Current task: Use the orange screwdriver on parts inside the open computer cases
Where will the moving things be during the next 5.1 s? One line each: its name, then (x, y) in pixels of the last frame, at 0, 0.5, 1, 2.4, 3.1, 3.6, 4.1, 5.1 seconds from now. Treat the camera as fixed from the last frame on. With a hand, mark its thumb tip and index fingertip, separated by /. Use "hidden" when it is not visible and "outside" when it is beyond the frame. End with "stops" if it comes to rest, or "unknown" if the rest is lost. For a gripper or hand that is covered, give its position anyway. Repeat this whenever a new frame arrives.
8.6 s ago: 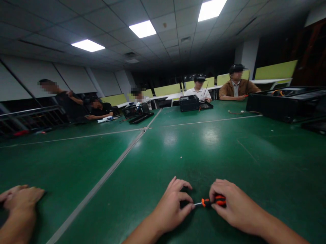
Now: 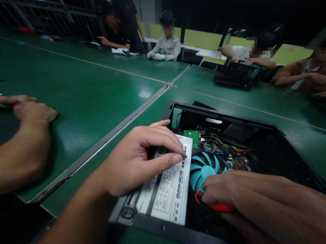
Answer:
orange and black screwdriver: hidden (200, 202) (240, 120) outside outside (148, 176) outside (296, 223)
black computer case with white-labelled power supply: (229, 169) (227, 172) (211, 174) (251, 196) (183, 223) (78, 114) (77, 105) (77, 105)
teal cooling fan: (208, 172) (208, 172) (208, 172) (232, 188) (198, 165) hidden hidden hidden
black case cover panel: (204, 106) (204, 106) (204, 106) (204, 106) (281, 148) (173, 111) (141, 93) (141, 93)
left hand: (182, 159)/(187, 161) (181, 158)/(184, 162) (179, 157)/(183, 161) (253, 198)/(222, 184) (240, 151)/(205, 159) (129, 109)/(123, 106) (190, 142)/(192, 130) (202, 162)/(204, 162)

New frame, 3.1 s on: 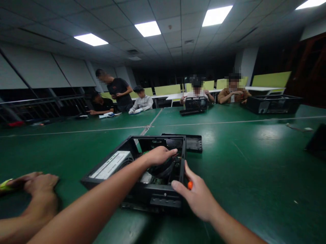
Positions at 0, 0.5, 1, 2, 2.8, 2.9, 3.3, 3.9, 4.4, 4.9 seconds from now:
orange and black screwdriver: (190, 184) (137, 182) (234, 174) (230, 181) (228, 181) (228, 181) (227, 181) (214, 174) (210, 180) (209, 181)
black computer case with white-labelled power supply: (143, 173) (98, 160) (109, 151) stops
black case cover panel: (184, 142) (151, 145) (127, 141) stops
left hand: (177, 150)/(169, 163) (122, 152)/(118, 152) (164, 159)/(164, 152) (176, 170)/(178, 170) (178, 171)/(179, 172) (178, 171)/(180, 172) (178, 171)/(180, 170) (189, 177)/(193, 166) (194, 184)/(197, 186) (192, 183)/(194, 185)
right hand: (174, 183)/(181, 159) (118, 206)/(130, 168) (233, 165)/(224, 153) (220, 163)/(216, 162) (220, 163)/(216, 163) (219, 163)/(216, 163) (220, 163)/(217, 162) (216, 177)/(217, 173) (214, 183)/(210, 178) (214, 183)/(207, 178)

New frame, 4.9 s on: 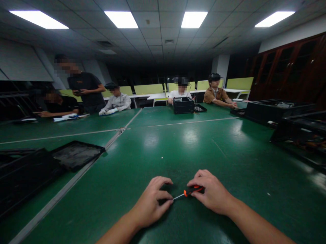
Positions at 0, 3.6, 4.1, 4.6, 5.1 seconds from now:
orange and black screwdriver: (190, 192) hidden hidden hidden (176, 161)
black computer case with red card and orange cables: (303, 139) hidden (181, 183) (181, 183) (164, 188)
black CPU cooling fan: hidden (161, 210) (162, 192) (164, 189) (164, 192)
left hand: (169, 199)/(173, 201) (137, 178)/(149, 156) (157, 212)/(161, 189) (161, 205)/(167, 176) (92, 182)/(109, 180)

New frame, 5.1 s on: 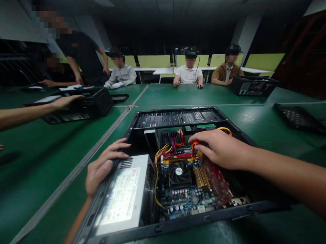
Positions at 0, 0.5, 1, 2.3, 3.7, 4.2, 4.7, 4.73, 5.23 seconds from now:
orange and black screwdriver: (195, 148) (194, 147) (201, 154) (160, 175) (161, 158) (211, 118) (199, 174) (198, 177) (189, 223)
black computer case with red card and orange cables: (183, 173) (181, 169) (182, 171) (179, 177) (169, 179) (188, 184) (208, 179) (208, 180) (117, 195)
black CPU cooling fan: (179, 172) (179, 172) (179, 172) (179, 172) (179, 172) (179, 172) (178, 178) (178, 179) (140, 156)
power cable with white connectors: (275, 154) (275, 154) (275, 154) (275, 154) (275, 154) (275, 154) (275, 154) (275, 154) (242, 202)
left hand: (112, 161)/(128, 160) (112, 159)/(127, 160) (111, 158)/(127, 159) (112, 165)/(128, 163) (111, 166)/(127, 164) (124, 161)/(130, 159) (183, 196)/(183, 166) (181, 195)/(181, 167) (150, 148)/(138, 154)
right hand: (197, 146)/(189, 145) (192, 149)/(189, 146) (206, 152)/(194, 149) (166, 173)/(151, 171) (160, 159)/(155, 155) (217, 107)/(192, 106) (268, 165)/(260, 155) (269, 164)/(260, 157) (162, 240)/(179, 173)

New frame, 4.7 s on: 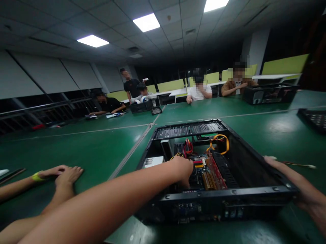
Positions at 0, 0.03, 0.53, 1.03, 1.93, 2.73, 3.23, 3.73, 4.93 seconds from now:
orange and black screwdriver: (195, 164) (194, 166) (192, 205) (142, 169) (219, 174) (209, 171) (208, 172) (208, 172) (206, 177)
black computer case with red card and orange cables: (206, 173) (207, 173) (145, 178) (95, 158) (109, 152) stops
black CPU cooling fan: (187, 178) (188, 178) (159, 158) hidden hidden hidden hidden hidden hidden
power cable with white connectors: (295, 164) (295, 164) (237, 197) (154, 192) (125, 175) stops
left hand: (190, 191)/(192, 168) (190, 190)/(191, 169) (166, 151)/(158, 157) (149, 143)/(148, 140) (189, 180)/(189, 181) (191, 176)/(190, 181) (189, 175)/(189, 178) stops
right hand: (267, 165)/(254, 155) (268, 164)/(255, 157) (172, 210)/(186, 170) (141, 174)/(137, 167) (218, 160)/(217, 165) (212, 167)/(210, 169) (211, 175)/(209, 172) (211, 176)/(210, 173) (208, 182)/(207, 180)

